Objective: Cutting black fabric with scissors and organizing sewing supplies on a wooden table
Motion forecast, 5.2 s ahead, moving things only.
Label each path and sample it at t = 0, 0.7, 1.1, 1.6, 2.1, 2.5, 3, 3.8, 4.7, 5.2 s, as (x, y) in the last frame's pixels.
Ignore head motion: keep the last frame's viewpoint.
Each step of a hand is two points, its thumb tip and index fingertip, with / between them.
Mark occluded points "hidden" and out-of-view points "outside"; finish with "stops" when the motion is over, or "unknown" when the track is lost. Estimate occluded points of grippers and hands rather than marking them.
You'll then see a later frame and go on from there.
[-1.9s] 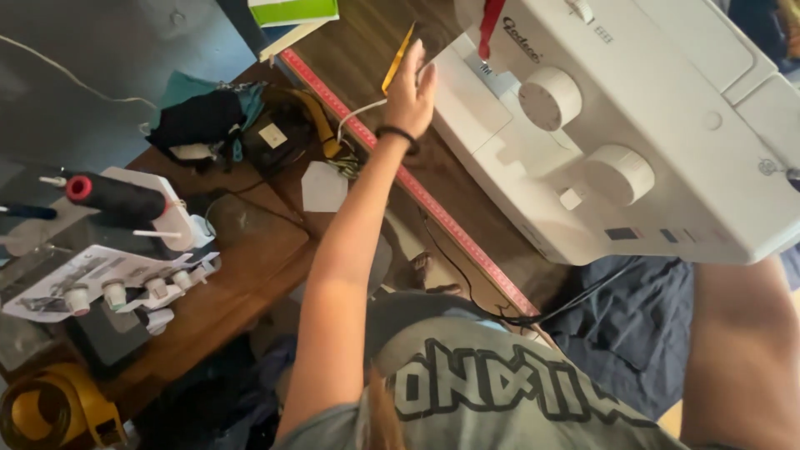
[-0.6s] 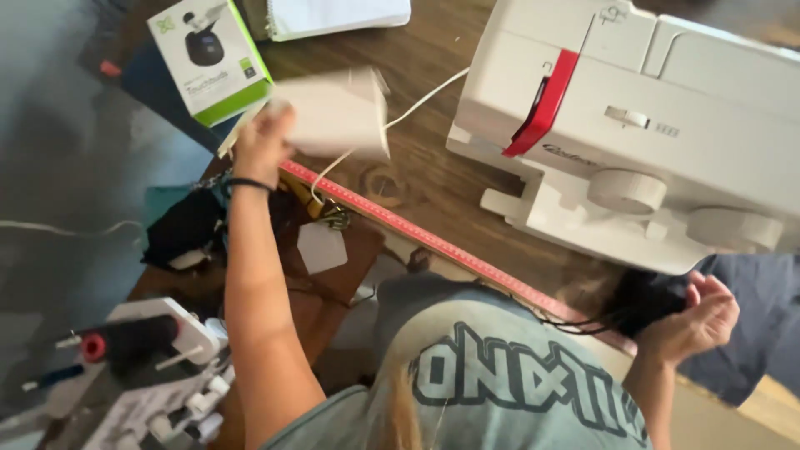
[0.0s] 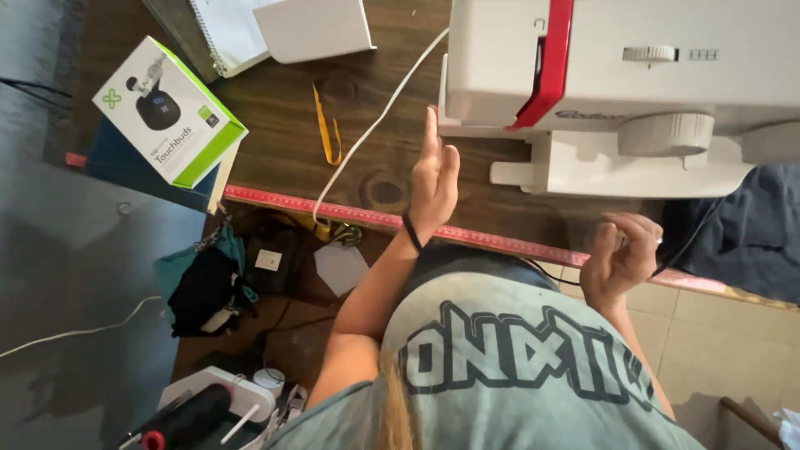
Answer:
white and green earbuds box: (169, 112) (169, 112) (169, 112) (169, 112) (169, 112) (169, 112) (169, 112) (147, 96) (737, 203) outside
white hinged bobbin cover: (462, 127) (471, 149) stops
metal bobbin case: hidden hidden hidden (476, 173) (437, 204) (362, 202) (363, 179) (365, 148) hidden hidden
left hand: (447, 152)/(426, 112) (494, 133)/(476, 121) (492, 125)/(479, 127) (474, 182)/(465, 187) (440, 210)/(430, 208) (363, 208)/(352, 208) (377, 158)/(381, 153) (239, 110)/(138, 112) unknown
right hand: (614, 225)/(610, 222) (582, 234)/(584, 232) (592, 241)/(593, 239) (510, 189)/(492, 170) (442, 197)/(428, 192) (483, 201)/(484, 189) (727, 208)/(716, 206) (698, 221)/(698, 220) outside outside

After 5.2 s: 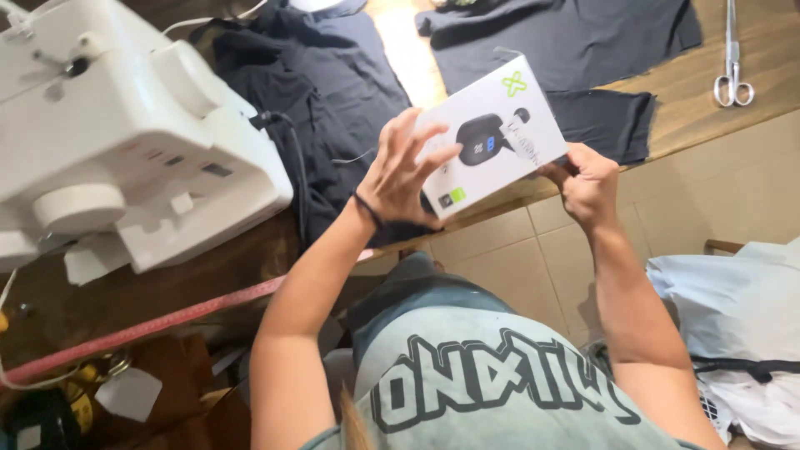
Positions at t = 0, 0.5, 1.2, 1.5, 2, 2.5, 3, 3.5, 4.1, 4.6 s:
white and green earbuds box: (490, 138) (535, 91) (537, 67) stops
blue patch with red border: hidden hidden (507, 61) (507, 61) (501, 58) (494, 47) (458, 39) (446, 83) stops
leopard print fabric ball: hidden hidden (565, 76) (560, 78) (612, 42) (598, 44) (568, 56) (572, 51) (577, 46) (577, 46)
left hand: (459, 216)/(458, 146) (485, 150)/(498, 76) (484, 116)/(479, 105) (495, 107)/(492, 106) (501, 82)/(497, 72) (473, 70)/(481, 60) (441, 72)/(445, 52) (436, 112)/(447, 100) stops
right hand: (536, 162)/(546, 148) (578, 137)/(598, 150) outside (554, 87)/(571, 74) (614, 64)/(605, 63) (608, 63)/(593, 66) (565, 77)/(583, 60) (530, 84)/(526, 84) (512, 73)/(521, 74) (490, 111)/(484, 93)

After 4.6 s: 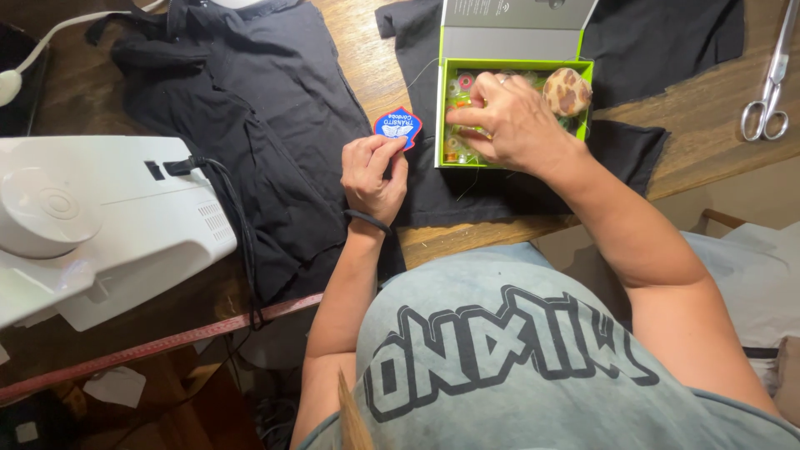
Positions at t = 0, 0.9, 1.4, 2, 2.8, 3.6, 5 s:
right hand: (461, 137)/(454, 118) (490, 139)/(488, 130) (493, 124)/(493, 118) (521, 152)/(515, 140) (495, 153)/(491, 147) (556, 153)/(542, 138) (551, 158)/(547, 140)

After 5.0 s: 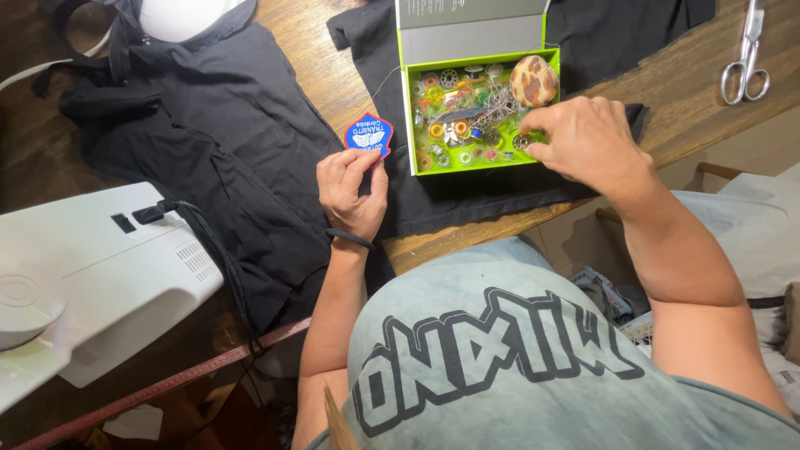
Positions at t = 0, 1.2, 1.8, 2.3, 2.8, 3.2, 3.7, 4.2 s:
white and green earbuds box: (481, 106) (481, 106) (481, 106) (481, 106) (482, 96) (482, 113) (497, 105) outside
blue patch with red border: (368, 136) (401, 135) (468, 120) (468, 120) (468, 120) hidden hidden hidden
metal bobbin with black thread: (521, 141) (567, 155) (560, 154) (655, 59) (622, 83) (597, 102) (601, 130) outside
left hand: (378, 160)/(380, 153) (406, 161)/(412, 160) (468, 184)/(486, 181) (351, 171)/(366, 168) (433, 179)/(402, 140) (442, 213)/(399, 133) (441, 142)/(419, 117) outside
right hand: (530, 148)/(525, 131) (561, 156)/(570, 146) (558, 167)/(564, 148) (649, 64)/(653, 56) unknown

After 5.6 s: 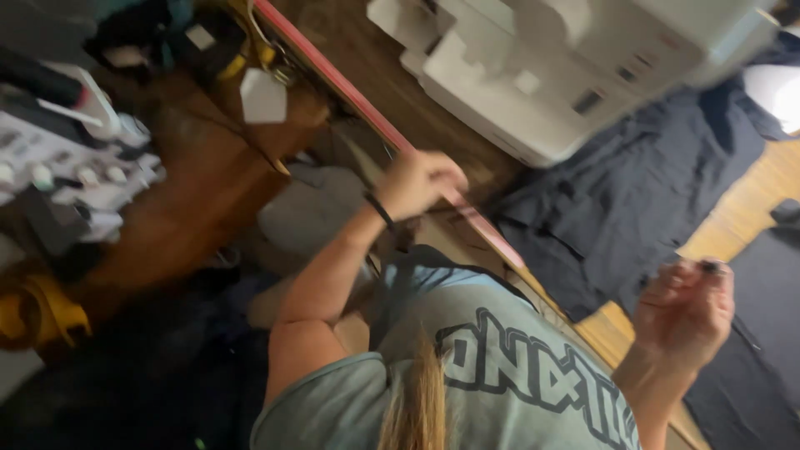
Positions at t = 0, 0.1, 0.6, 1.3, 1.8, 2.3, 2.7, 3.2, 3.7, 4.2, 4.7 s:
metal bobbin with black thread: (710, 267) (695, 255) (619, 247) (714, 312) (765, 342) (799, 318) (761, 316) (738, 303) (708, 310) (722, 308) (722, 314)
left hand: (459, 177)/(465, 182) (391, 102)/(395, 100) outside (712, 331)/(750, 294) (757, 330)/(765, 331) (761, 317)/(766, 322) outside/(798, 302) (756, 311)/(753, 315) (773, 297)/(762, 296) (743, 311)/(739, 316) (757, 301)/(752, 303)
right hand: (710, 278)/(708, 267) (692, 266)/(695, 256) (616, 253)/(616, 247) (713, 317)/(723, 311) (777, 347)/outside (779, 317)/outside (752, 320)/(784, 313) (733, 308)/(752, 306) (710, 318)/(724, 309) (717, 313)/(736, 310) (717, 322)/(739, 317)

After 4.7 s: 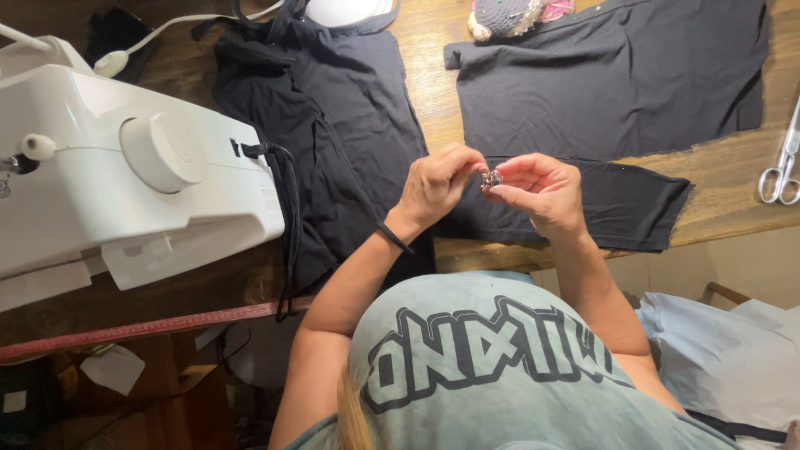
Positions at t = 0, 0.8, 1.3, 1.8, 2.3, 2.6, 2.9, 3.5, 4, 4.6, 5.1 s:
metal bobbin case: hidden hidden (428, 166) hidden hidden hidden (477, 161) (483, 175) stops
metal bobbin with black thread: (490, 180) (487, 193) (497, 173) (492, 176) (495, 166) (496, 159) (487, 157) (490, 162) (490, 169) (485, 181) (481, 179)
left hand: (483, 163)/(485, 164) (484, 158)/(481, 162) (454, 150)/(458, 145) (495, 165)/(498, 166) (498, 162)/(502, 163) (469, 155)/(466, 122) (475, 166)/(462, 127) (488, 183)/(482, 154) (490, 188)/(484, 157) (493, 191)/(490, 165) (486, 187)/(481, 169)
right hand: (492, 190)/(501, 169) (491, 199)/(493, 178) (495, 184)/(515, 155) (485, 177)/(500, 155) (491, 166)/(495, 156) (496, 159)/(502, 155) (489, 161)/(494, 156) (495, 169)/(499, 168) (494, 173)/(499, 175) (492, 177)/(496, 179) (496, 183)/(498, 187)

